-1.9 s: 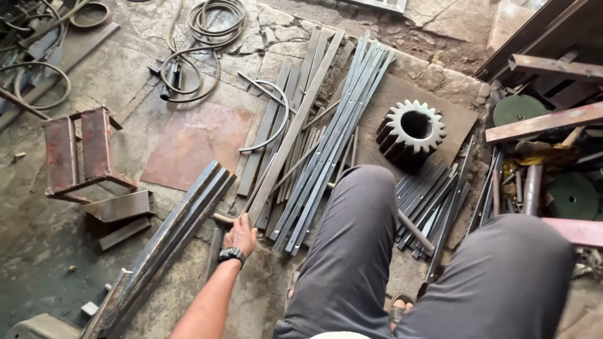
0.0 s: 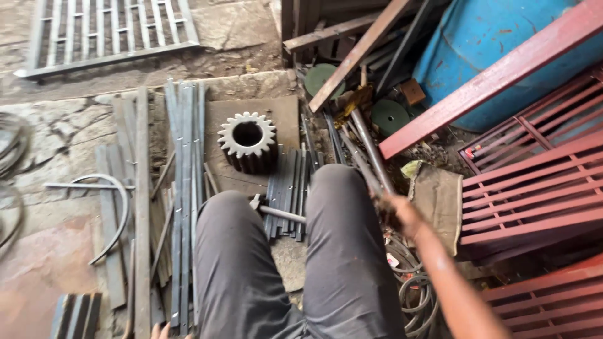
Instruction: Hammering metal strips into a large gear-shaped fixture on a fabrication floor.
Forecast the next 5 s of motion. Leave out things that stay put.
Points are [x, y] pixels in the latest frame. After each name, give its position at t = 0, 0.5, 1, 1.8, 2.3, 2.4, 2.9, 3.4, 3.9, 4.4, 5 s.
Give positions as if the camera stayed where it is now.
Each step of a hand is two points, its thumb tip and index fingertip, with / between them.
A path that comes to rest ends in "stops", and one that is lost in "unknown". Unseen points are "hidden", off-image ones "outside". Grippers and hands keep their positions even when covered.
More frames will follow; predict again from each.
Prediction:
steel hammer: [275, 212] [275, 212] [266, 211] [253, 209] [258, 199] [261, 189] [256, 71] [226, 104] [225, 109] [254, 151] [261, 164]
thin flat metal strip: [363, 168] [345, 113] [241, 111] [221, 99] [231, 112] [232, 126] [235, 120] [241, 121] [234, 156] [217, 127] [210, 99]
left hand: [185, 331]/[167, 320] [176, 334]/[155, 327] [194, 216]/[196, 209] [219, 114]/[237, 115] [227, 124]/[242, 128] [233, 153]/[242, 156] [235, 171]/[242, 189] [241, 171]/[249, 188] [231, 204]/[237, 222] [223, 171]/[231, 178] [208, 110]/[225, 111]
right hand: [384, 194]/[376, 198] [366, 120]/[354, 130] [243, 122]/[241, 128] [275, 235]/[283, 225] [274, 219]/[280, 225] [276, 213]/[281, 220] [269, 114]/[265, 113] [254, 129]/[258, 146] [247, 136]/[258, 146] [269, 173]/[281, 179] [265, 177]/[279, 188]

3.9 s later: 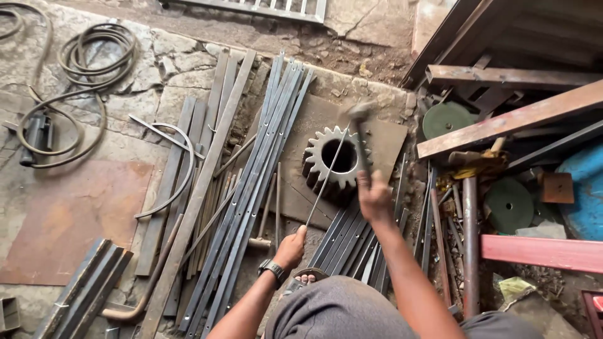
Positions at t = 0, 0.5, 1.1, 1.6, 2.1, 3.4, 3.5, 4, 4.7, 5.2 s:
steel hammer: [362, 149] [359, 193] [361, 212] [361, 215] [361, 215] [364, 175] [362, 190] [361, 208] [361, 213] [361, 193]
thin flat metal strip: [327, 175] [335, 155] [354, 136] [354, 133] [357, 130] [351, 138] [347, 146] [363, 127] [357, 125] [351, 139]
left hand: [303, 227]/[302, 247] [321, 207]/[326, 218] [345, 148]/[366, 158] [345, 145]/[365, 158] [355, 144]/[361, 158] [326, 199]/[328, 213] [326, 197]/[330, 210] [360, 132]/[371, 146] [343, 135]/[374, 145] [323, 199]/[314, 208]
right hand: [362, 175]/[366, 187] [358, 214]/[366, 223] [352, 216]/[360, 231] [352, 214]/[357, 232] [352, 215]/[358, 233] [358, 201]/[362, 216] [359, 210]/[365, 223] [353, 215]/[360, 227] [352, 216]/[358, 228] [357, 217]/[356, 235]

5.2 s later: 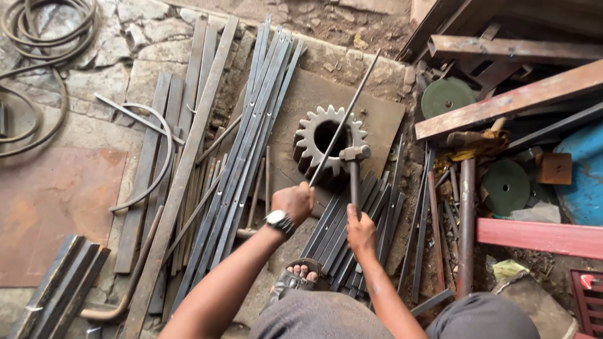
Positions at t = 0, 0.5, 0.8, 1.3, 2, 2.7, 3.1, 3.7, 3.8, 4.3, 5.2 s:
steel hammer: [354, 181] [512, 222] [353, 151] [421, 126] [358, 179] [359, 178] [357, 183] [358, 198] [357, 199] [355, 187] outside
thin flat metal strip: [345, 121] [360, 93] [358, 93] [347, 111] [334, 143] [325, 29] [304, 113] [354, 125] [355, 122] [337, 134] [311, 189]
left hand: [314, 187]/[304, 196] [323, 159]/[321, 165] [321, 162]/[320, 166] [318, 187]/[309, 195] [310, 218]/[314, 209] [291, 83]/[314, 97] [285, 167]/[297, 178] [344, 133]/[375, 145] [345, 127]/[376, 141] [323, 183]/[329, 194] [272, 266]/[270, 287]
right hand: [350, 205]/[348, 223] [426, 216]/[411, 195] [358, 177]/[357, 199] [397, 171]/[387, 176] [355, 203]/[363, 216] [356, 201]/[361, 220] [353, 208]/[357, 226] [350, 208]/[355, 228] [350, 208]/[354, 229] [350, 209]/[352, 229] outside

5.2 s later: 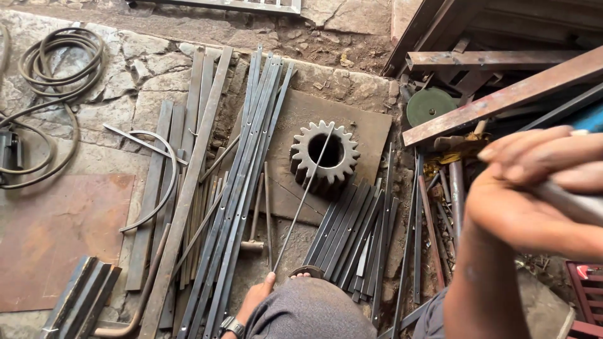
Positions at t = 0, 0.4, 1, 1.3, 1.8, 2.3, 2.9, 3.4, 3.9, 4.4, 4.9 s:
steel hammer: [575, 202] [356, 149] [376, 131] [363, 171] [357, 191] [356, 184] [470, 154] [361, 183] [358, 200] [358, 209] [358, 211]
thin flat metal strip: [303, 200] [303, 200] [305, 201] [310, 198] [341, 143] [334, 145] [311, 189] [317, 182] [343, 137] [345, 133] [342, 132]
left hand: [270, 275]/[269, 297] [274, 271]/[273, 290] [273, 277]/[272, 300] [283, 268]/[282, 283] [331, 149]/[348, 162] [333, 174]/[338, 180] [276, 270]/[273, 268] [303, 250]/[306, 247] [335, 141]/[356, 150] [339, 139]/[359, 145] [347, 144]/[351, 148]
right hand: outside/[542, 176] [355, 167]/[357, 188] [366, 153]/[361, 174] [365, 188]/[365, 208] [353, 205]/[357, 228] [353, 203]/[352, 224] [415, 181]/[401, 182] [359, 204]/[363, 222] [352, 207]/[357, 224] stops

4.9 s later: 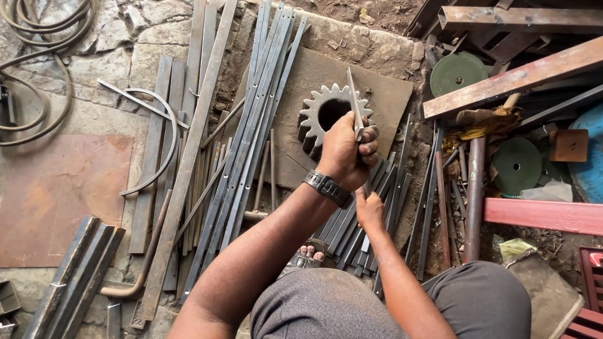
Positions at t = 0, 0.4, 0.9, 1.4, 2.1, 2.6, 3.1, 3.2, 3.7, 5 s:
steel hammer: [366, 188] [352, 189] [334, 208] [366, 226] [366, 226] [366, 226] [366, 226] [366, 226] [366, 226] [505, 182]
thin flat metal strip: [354, 100] [329, 130] [271, 126] [287, 131] stops
thin flat metal strip: hidden hidden hidden hidden [412, 203] [492, 182] [400, 121] [383, 121] [372, 108] [365, 84]
left hand: [358, 115]/[364, 121] [292, 196]/[290, 206] [259, 209]/[243, 202] [242, 195]/[229, 177] [368, 245]/[351, 216] [431, 158]/[418, 128] [364, 171]/[354, 179] [364, 176]/[356, 187] [361, 123]/[383, 145] [331, 152]/[329, 156]
right hand: [357, 184]/[362, 200] [333, 219]/[338, 236] [324, 231]/[344, 224] [495, 234]/[487, 243] [398, 283]/[396, 281] [514, 227]/[501, 241] [414, 146]/[400, 160] [388, 144]/[379, 157] [357, 180]/[359, 195] [454, 240]/[437, 225]

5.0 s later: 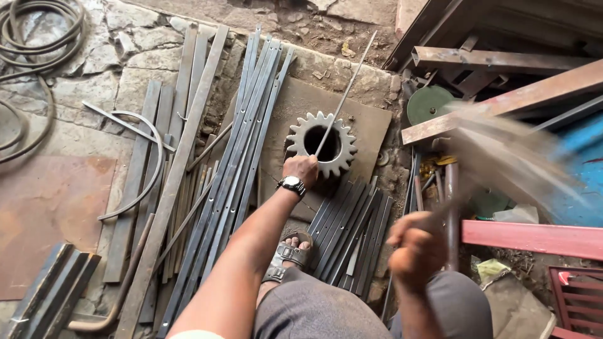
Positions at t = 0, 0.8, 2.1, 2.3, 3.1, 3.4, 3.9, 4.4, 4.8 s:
steel hammer: [466, 184] [356, 174] [352, 184] [352, 182] [405, 154] [357, 145] [357, 174] [359, 189] [360, 193]
thin flat metal strip: [344, 99] [340, 115] [336, 97] [335, 97] [336, 114] [338, 114] [343, 143] [362, 109] [359, 111]
left hand: [312, 162]/[310, 167] [314, 185]/[310, 196] [333, 115]/[344, 134] [329, 109]/[343, 129] [311, 177]/[313, 202] [315, 179]/[316, 203] [334, 180]/[345, 193] [353, 122]/[382, 136] [360, 134]/[366, 131]
right hand: [424, 238]/[409, 226] [354, 199]/[356, 215] [346, 203]/[349, 220] [346, 204]/[348, 220] [391, 192]/[379, 198] [353, 172]/[355, 189] [356, 195]/[357, 217] stops

